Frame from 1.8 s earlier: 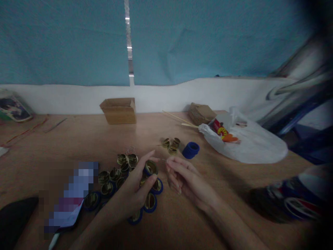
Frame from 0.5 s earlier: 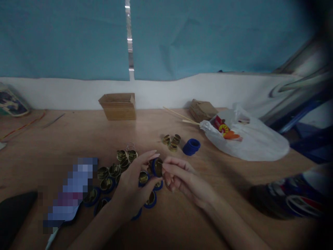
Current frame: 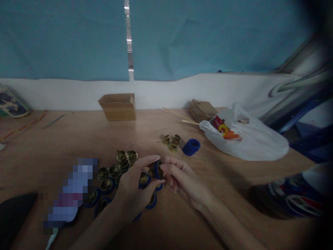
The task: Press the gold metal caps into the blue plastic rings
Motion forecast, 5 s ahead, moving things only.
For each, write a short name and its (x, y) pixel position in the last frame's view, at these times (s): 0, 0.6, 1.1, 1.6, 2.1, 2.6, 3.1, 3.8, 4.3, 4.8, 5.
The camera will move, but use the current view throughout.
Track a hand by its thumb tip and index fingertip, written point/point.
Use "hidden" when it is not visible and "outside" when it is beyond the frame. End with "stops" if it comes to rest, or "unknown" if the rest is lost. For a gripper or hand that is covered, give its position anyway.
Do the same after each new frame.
blue ring with fitted gold cap: (158, 170) (157, 168) (159, 171) (158, 168) (152, 166) (145, 162) (145, 165) stops
blue plastic ring: (194, 143) (194, 143) (194, 143) (194, 143) (194, 143) (194, 143) (194, 143) (193, 144) (163, 161) (159, 160) (157, 162)
gold metal cap: (132, 157) (132, 157) (132, 157) (132, 157) (132, 157) hidden hidden (130, 156) (149, 161) (159, 161) (158, 162)
left hand: (158, 177)/(156, 158) (158, 175)/(155, 155) (160, 179)/(157, 160) (159, 177)/(155, 158) (155, 171)/(154, 156) (145, 164)/(151, 152) (146, 162)/(148, 162) (135, 154)/(134, 151) (158, 168)/(151, 154) (154, 165)/(157, 152) (153, 164)/(155, 151)
right hand: (159, 165)/(168, 174) (161, 160)/(164, 172) (162, 160)/(168, 174) (163, 162)/(165, 171) (165, 160)/(164, 164) (173, 156)/(173, 162) (183, 147)/(183, 151) (192, 144)/(193, 139) (163, 168)/(165, 149) (160, 169)/(158, 149) (158, 171)/(156, 150)

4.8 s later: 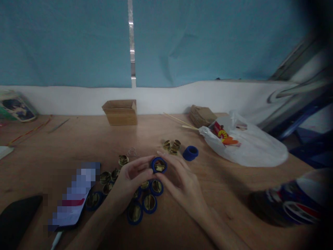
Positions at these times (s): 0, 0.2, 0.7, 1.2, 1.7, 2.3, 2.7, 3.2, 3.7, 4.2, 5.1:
blue plastic ring: (159, 165) (158, 167) (156, 165) (156, 167) (158, 170) (117, 145) (117, 148) (112, 143) (113, 144) (128, 150) (152, 168)
gold metal cap: (159, 166) (158, 167) (156, 166) (157, 167) (158, 172) (115, 145) (113, 144) (111, 143) (113, 144) (127, 149) (152, 169)
left hand: (155, 170)/(158, 157) (153, 169)/(156, 156) (151, 166)/(152, 154) (154, 168)/(155, 155) (154, 168)/(157, 160) (112, 144)/(118, 141) (115, 142)/(120, 143) (106, 140)/(116, 139) (108, 140)/(117, 139) (124, 145)/(133, 142) (159, 180)/(155, 160)
right hand: (160, 174)/(158, 155) (159, 176)/(156, 155) (163, 170)/(159, 159) (164, 173)/(158, 161) (165, 170)/(157, 165) (161, 159)/(159, 160) (137, 152)/(135, 147) (131, 150)/(133, 148) (133, 145)/(133, 143) (151, 140)/(152, 144) (159, 165)/(159, 167)

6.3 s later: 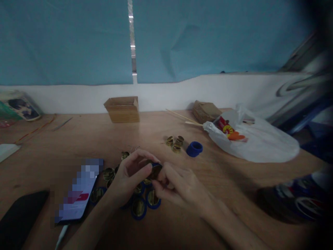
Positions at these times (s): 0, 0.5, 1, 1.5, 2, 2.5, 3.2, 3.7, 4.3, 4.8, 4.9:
blue plastic ring: (155, 171) (154, 173) (154, 173) (150, 162) (148, 162) (156, 167) (155, 163) (159, 164) (163, 170) stops
gold metal cap: (155, 172) (155, 175) (155, 175) (150, 162) (148, 161) (156, 167) (156, 163) (160, 164) (163, 169) stops
left hand: (152, 166)/(154, 162) (150, 169)/(154, 163) (151, 169)/(154, 164) (146, 153)/(148, 153) (144, 151)/(148, 155) (157, 161)/(160, 164) (152, 155)/(153, 166) (152, 157)/(154, 169) (129, 150)/(129, 150) unknown
right hand: (156, 181)/(162, 186) (156, 184)/(162, 195) (155, 185)/(158, 194) (156, 179)/(153, 168) (154, 174)/(150, 165) (160, 165)/(157, 164) (162, 162)/(160, 157) (163, 160)/(162, 162) (170, 152)/(171, 158) (193, 142)/(198, 139) (191, 146)/(197, 141)

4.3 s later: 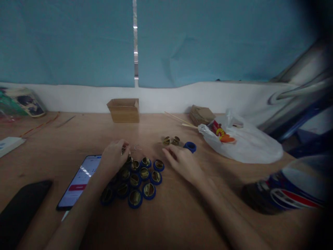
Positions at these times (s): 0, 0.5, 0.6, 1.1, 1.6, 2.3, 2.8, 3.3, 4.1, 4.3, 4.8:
blue plastic ring: (190, 146) (190, 146) (191, 147) (192, 144) (155, 154) (154, 153) (153, 151) (155, 152) (155, 156) stops
gold metal cap: (166, 140) (166, 140) (166, 140) (162, 139) (155, 156) (155, 154) (153, 152) (156, 153) (156, 158) stops
right hand: (166, 150)/(167, 155) (187, 142)/(192, 139) (186, 145)/(191, 142) (191, 142)/(194, 141) (158, 161)/(155, 148) (155, 160)/(155, 144) (160, 155)/(156, 141) (161, 153)/(157, 141) (161, 155)/(152, 153) stops

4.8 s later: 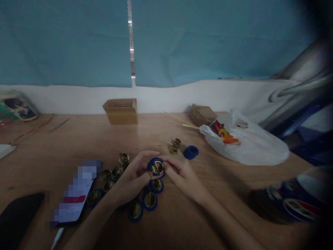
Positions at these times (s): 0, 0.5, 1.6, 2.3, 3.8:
blue plastic ring: (156, 167) (156, 169) (154, 166) (156, 167) (144, 152)
gold metal cap: (157, 168) (157, 169) (155, 167) (157, 168) (144, 151)
left hand: (158, 173)/(160, 156) (156, 176)/(159, 157) (157, 170)/(157, 151) (151, 162)/(157, 153) (148, 157)/(143, 145)
right hand: (163, 164)/(153, 163) (163, 165)/(152, 162) (161, 166)/(153, 161) (163, 163)/(154, 161) (165, 157)/(159, 151)

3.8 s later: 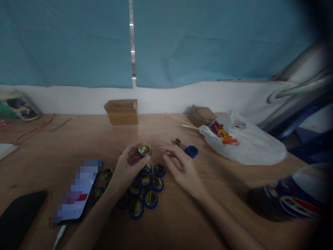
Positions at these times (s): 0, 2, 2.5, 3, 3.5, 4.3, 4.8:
blue plastic ring: (145, 151) (115, 141) (121, 143) hidden hidden (154, 162) (156, 163)
gold metal cap: (145, 150) (115, 139) (121, 141) hidden hidden (155, 161) (157, 162)
left hand: (149, 156)/(144, 144) (122, 138)/(115, 135) (124, 141)/(122, 137) (151, 156)/(152, 167) (156, 159)/(155, 171) (161, 171)/(154, 156) (164, 172)/(155, 155)

